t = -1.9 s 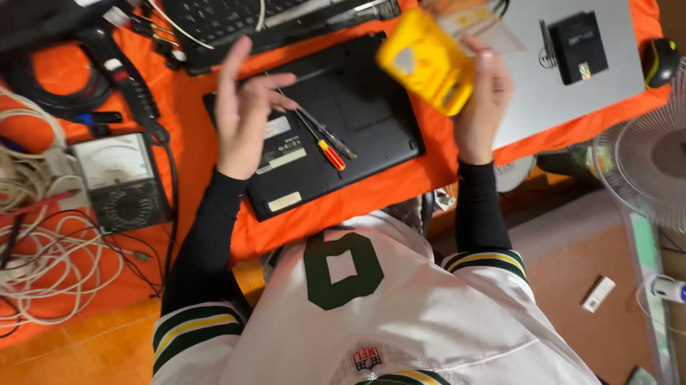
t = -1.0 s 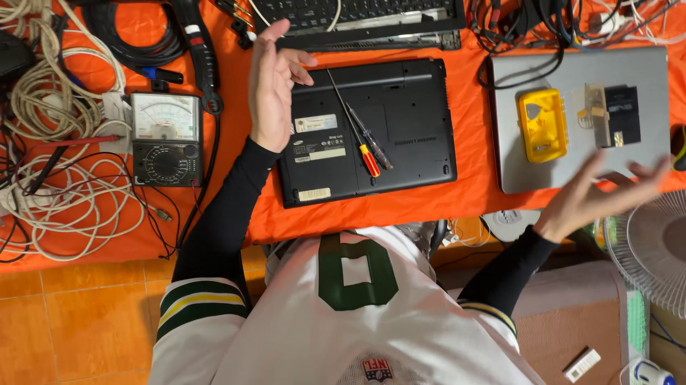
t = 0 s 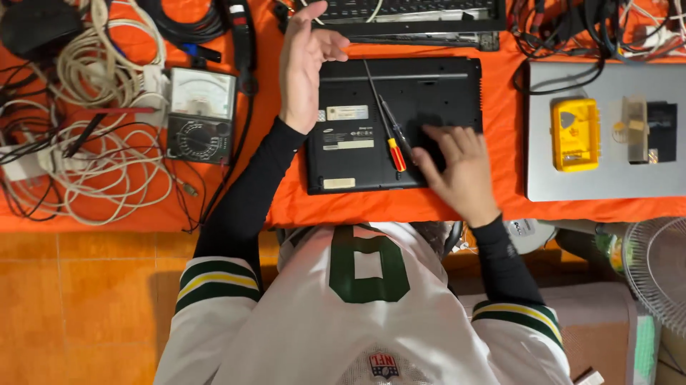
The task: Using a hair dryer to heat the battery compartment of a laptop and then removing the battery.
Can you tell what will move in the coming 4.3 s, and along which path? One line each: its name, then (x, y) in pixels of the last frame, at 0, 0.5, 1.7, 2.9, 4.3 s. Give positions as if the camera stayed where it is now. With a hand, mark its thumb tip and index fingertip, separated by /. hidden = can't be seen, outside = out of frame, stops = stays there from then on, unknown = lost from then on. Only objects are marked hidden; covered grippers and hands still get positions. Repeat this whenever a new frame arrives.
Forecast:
long screwdriver with red and yellow handle: (387, 128) (387, 128) (388, 128) (509, 126) (491, 142)
small screwdriver with translucent dark handle: (396, 128) (462, 117) (497, 153) stops
left hand: (300, 30)/(325, 10) (294, 24)/(320, 9) (299, 17)/outside (337, 47)/(348, 39) (338, 161)/(306, 121)
right hand: (419, 152)/(427, 128) (460, 140)/(470, 134) (391, 159)/(404, 152) (514, 149)/(520, 148) (426, 152)/(448, 118)

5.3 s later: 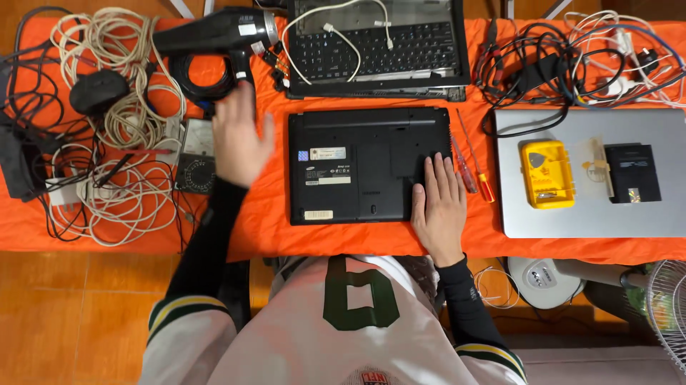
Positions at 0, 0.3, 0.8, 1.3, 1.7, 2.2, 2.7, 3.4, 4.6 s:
black hair dryer: (223, 34) (229, 38) (235, 25) (406, 160) (527, 176) (548, 124) (533, 139) (518, 160) (531, 160)
left hand: (268, 113)/(243, 84) (261, 89)/(233, 84) (268, 94)/(253, 101) (388, 224)/(370, 187) (352, 169)/(349, 160) (310, 97)/(320, 91) (324, 95)/(333, 92) (316, 87)/(330, 84) (308, 87)/(325, 82)
right hand: (419, 186)/(429, 160) (421, 190)/(429, 166) (428, 193)/(434, 170) (378, 186)/(369, 169) (479, 192)/(469, 213) (502, 158)/(497, 167) (493, 169)/(489, 181) (489, 190)/(488, 189) (491, 178)/(492, 179)

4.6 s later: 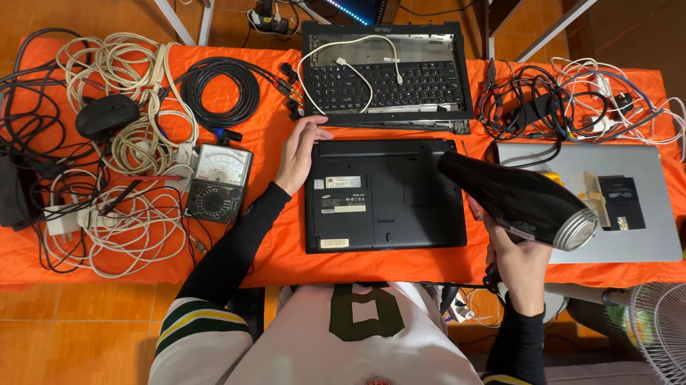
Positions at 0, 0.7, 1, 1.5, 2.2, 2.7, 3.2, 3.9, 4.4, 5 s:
black hair dryer: (523, 203) (521, 211) (520, 212) (524, 209) (531, 217) (529, 213) (536, 208) (544, 210) (567, 215) (554, 210)
right hand: (484, 217)/(485, 218) (482, 222)/(485, 224) (482, 223)/(484, 225) (483, 221)/(483, 215) (490, 232)/(492, 236) (489, 225)/(491, 230) (492, 221)/(494, 226) (499, 225)/(503, 234) (515, 228)/(517, 230) (511, 228)/(513, 224)

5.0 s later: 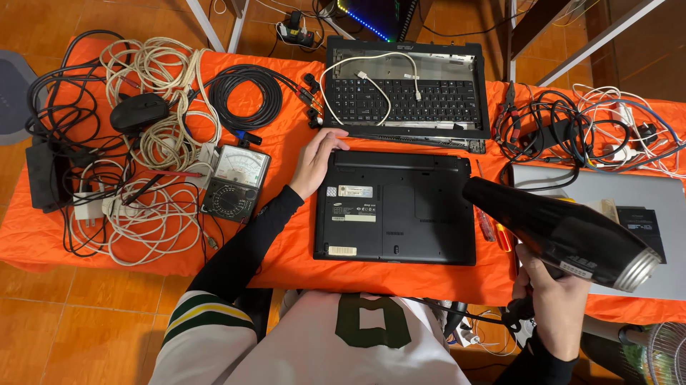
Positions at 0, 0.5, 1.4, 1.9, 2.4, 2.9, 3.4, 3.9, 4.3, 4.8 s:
black hair dryer: (568, 235) (579, 234) (557, 235) (522, 225) (524, 224) (532, 234) (533, 238) (532, 231) stops
right hand: (523, 251)/(525, 247) (529, 249)/(534, 247) (516, 249)/(517, 253) (486, 244)/(488, 248) (488, 239)/(488, 241) (489, 248)/(492, 249) (489, 252)/(496, 248) (491, 245)/(492, 243) (483, 245)/(485, 251) (488, 248)/(492, 252)

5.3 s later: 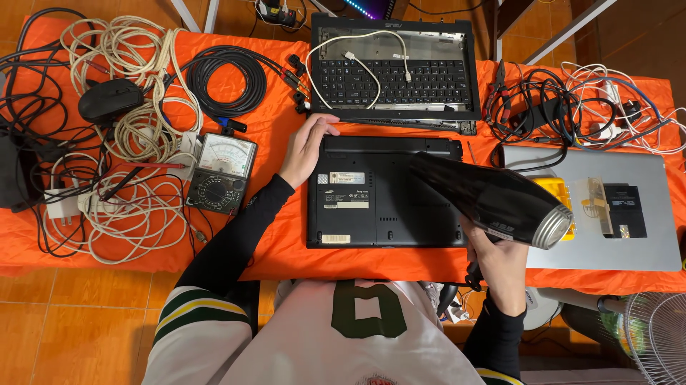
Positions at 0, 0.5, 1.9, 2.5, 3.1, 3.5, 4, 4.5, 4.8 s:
black hair dryer: (502, 201) (499, 202) (501, 202) (485, 202) (479, 203) (486, 205) stops
right hand: (465, 221)/(468, 223) (462, 221)/(463, 221) (462, 222)/(464, 222) (455, 224)/(452, 220) (446, 224)/(446, 216) (449, 224)/(450, 221) stops

